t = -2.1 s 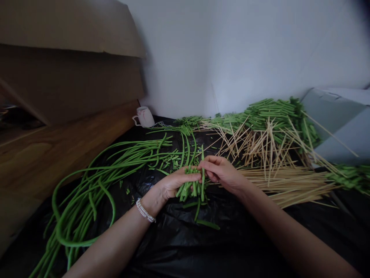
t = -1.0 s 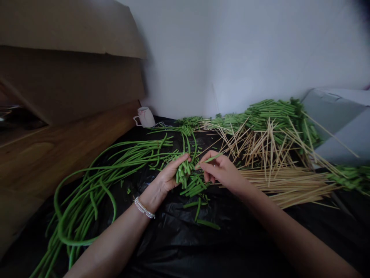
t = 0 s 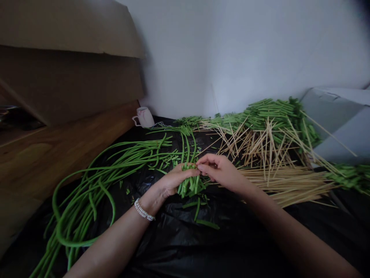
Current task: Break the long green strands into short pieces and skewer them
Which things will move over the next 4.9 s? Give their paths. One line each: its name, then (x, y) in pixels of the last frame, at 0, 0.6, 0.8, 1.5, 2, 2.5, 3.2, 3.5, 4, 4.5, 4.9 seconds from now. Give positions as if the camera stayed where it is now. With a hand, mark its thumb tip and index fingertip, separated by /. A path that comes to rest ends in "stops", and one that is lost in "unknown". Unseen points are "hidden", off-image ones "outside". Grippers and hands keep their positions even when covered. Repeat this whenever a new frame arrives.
bunch of short green bean pieces: (190, 183) (184, 172) (192, 182) (195, 188) (195, 188) (195, 188) (195, 188) (195, 188) (195, 188) hidden hidden
long green bean: (195, 145) (195, 145) (195, 145) (195, 145) (195, 145) (198, 146) (207, 155) (212, 150) (225, 153) (217, 160) (214, 156)
left hand: (201, 173)/(201, 172) (189, 156)/(189, 157) (204, 173)/(203, 170) (192, 157)/(192, 159) (190, 169)/(190, 162) (189, 156)/(189, 160) (202, 174)/(205, 179) (203, 176)/(202, 179) (194, 160)/(193, 161) (187, 152)/(189, 154) (197, 161)/(199, 167)
right hand: (199, 166)/(196, 167) (204, 164)/(202, 166) (208, 161)/(206, 163) (213, 159)/(208, 156) (204, 168)/(202, 172) (204, 164)/(202, 168) (198, 166)/(196, 166) (207, 154)/(209, 157) (202, 159)/(203, 159) (195, 168)/(192, 168) (201, 162)/(203, 161)

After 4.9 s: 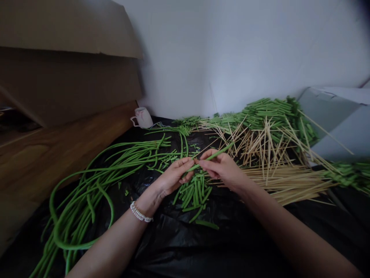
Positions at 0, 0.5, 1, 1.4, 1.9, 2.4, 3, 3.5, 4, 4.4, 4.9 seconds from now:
long green bean: (213, 156) (212, 152) (216, 158) (210, 155) (213, 153) (230, 180) (219, 153) (213, 154) (218, 152) (228, 177) (224, 158)
left hand: (195, 161)/(198, 168) (199, 167)/(201, 175) (191, 156)/(191, 163) (198, 168)/(201, 174) (196, 164)/(199, 171) (190, 157)/(190, 162) (197, 164)/(200, 174) (199, 169)/(201, 178) (195, 164)/(194, 167) (190, 158)/(187, 164) (185, 155)/(186, 161)
right hand: (200, 162)/(202, 161) (201, 159)/(201, 160) (194, 169)/(190, 167) (209, 150)/(212, 155) (201, 157)/(200, 160) (192, 169)/(188, 160) (198, 160)/(203, 171) (196, 164)/(200, 171) (202, 154)/(207, 162) (193, 171)/(190, 171) (199, 162)/(201, 172)

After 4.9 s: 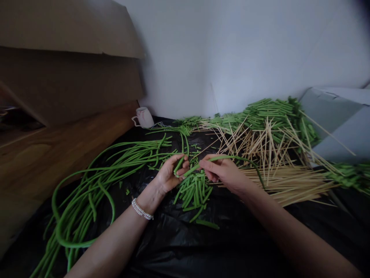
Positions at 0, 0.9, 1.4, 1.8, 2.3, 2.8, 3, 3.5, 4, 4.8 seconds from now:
long green bean: (224, 158) (207, 159) (220, 162) (215, 164) (207, 155) (209, 153) (214, 160) (211, 171) (204, 159) hidden
left hand: (186, 155)/(187, 161) (200, 173)/(199, 177) (193, 160)/(188, 167) (186, 153)/(186, 161) (198, 168)/(196, 172) (199, 169)/(196, 169) (192, 160)/(190, 163) (193, 160)/(189, 163) (190, 155)/(193, 160) (199, 164)/(206, 172)
right hand: (199, 162)/(202, 172) (203, 157)/(210, 165) (198, 161)/(196, 160) (195, 167)/(189, 165) (199, 160)/(204, 166) (200, 159)/(201, 161) (197, 164)/(194, 161) (192, 173)/(186, 167) (196, 165)/(203, 176) (210, 153)/(209, 160)

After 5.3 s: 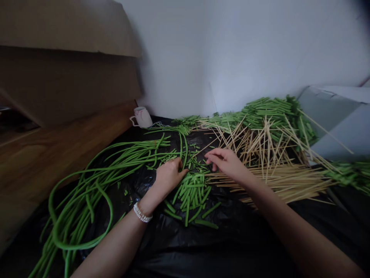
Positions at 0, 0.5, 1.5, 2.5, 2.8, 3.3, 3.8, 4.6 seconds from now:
long green bean: (186, 145) (191, 148) (220, 151) (212, 164) (212, 159) (209, 153) (215, 157) (208, 156)
left hand: (187, 170)/(180, 169) (192, 160)/(189, 163) (193, 160)/(193, 165) (185, 154)/(183, 158) (187, 154)/(187, 160) (196, 166)/(200, 173) (191, 160)/(189, 161) (197, 162)/(196, 167)
right hand: (207, 156)/(206, 160) (206, 156)/(203, 161) (205, 154)/(208, 157) (192, 170)/(190, 166) (196, 165)/(195, 167) (202, 157)/(206, 160) (196, 163)/(194, 161) (198, 163)/(200, 164)

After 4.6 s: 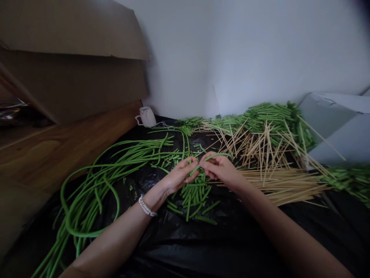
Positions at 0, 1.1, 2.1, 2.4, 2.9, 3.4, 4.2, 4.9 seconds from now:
long green bean: (210, 157) (215, 154) (216, 164) (215, 163) (211, 155) (208, 154) (241, 156) (244, 155)
left hand: (200, 162)/(198, 166) (195, 156)/(194, 162) (189, 154)/(194, 159) (188, 154)/(192, 161) (181, 149)/(184, 157) (200, 166)/(202, 172) (194, 157)/(195, 166) (195, 157)/(200, 164)
right hand: (201, 162)/(203, 164) (204, 156)/(201, 158) (197, 169)/(190, 162) (195, 168)/(189, 173) (204, 159)/(201, 163) (201, 161)/(201, 160) (196, 167)/(194, 169) (198, 165)/(195, 167)

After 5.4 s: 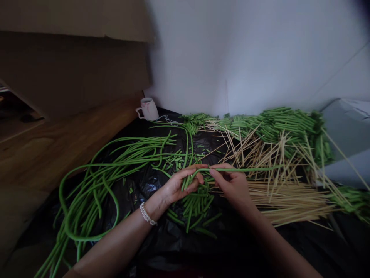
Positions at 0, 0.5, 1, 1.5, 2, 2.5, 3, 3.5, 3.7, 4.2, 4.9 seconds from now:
long green bean: (234, 170) (253, 177) (266, 217) (257, 214) (240, 186) (226, 168) (245, 170) (236, 216) (230, 219) (234, 170) (229, 163)
left hand: (197, 170)/(206, 168) (199, 167)/(199, 174) (201, 170)/(199, 174) (200, 167)/(202, 175) (193, 161)/(195, 169) (205, 184)/(206, 197) (200, 172)/(199, 175) (197, 165)/(197, 172) (196, 164)/(200, 172) (195, 164)/(196, 173) (205, 184)/(203, 187)
right hand: (211, 170)/(211, 171) (201, 182)/(196, 178) (198, 187)/(193, 183) (200, 183)/(195, 178) (203, 181)/(200, 182) (213, 171)/(216, 176) (210, 173)/(206, 171) (199, 186)/(192, 173) (197, 186)/(191, 175) (206, 179)/(205, 184) (206, 175)/(207, 178)

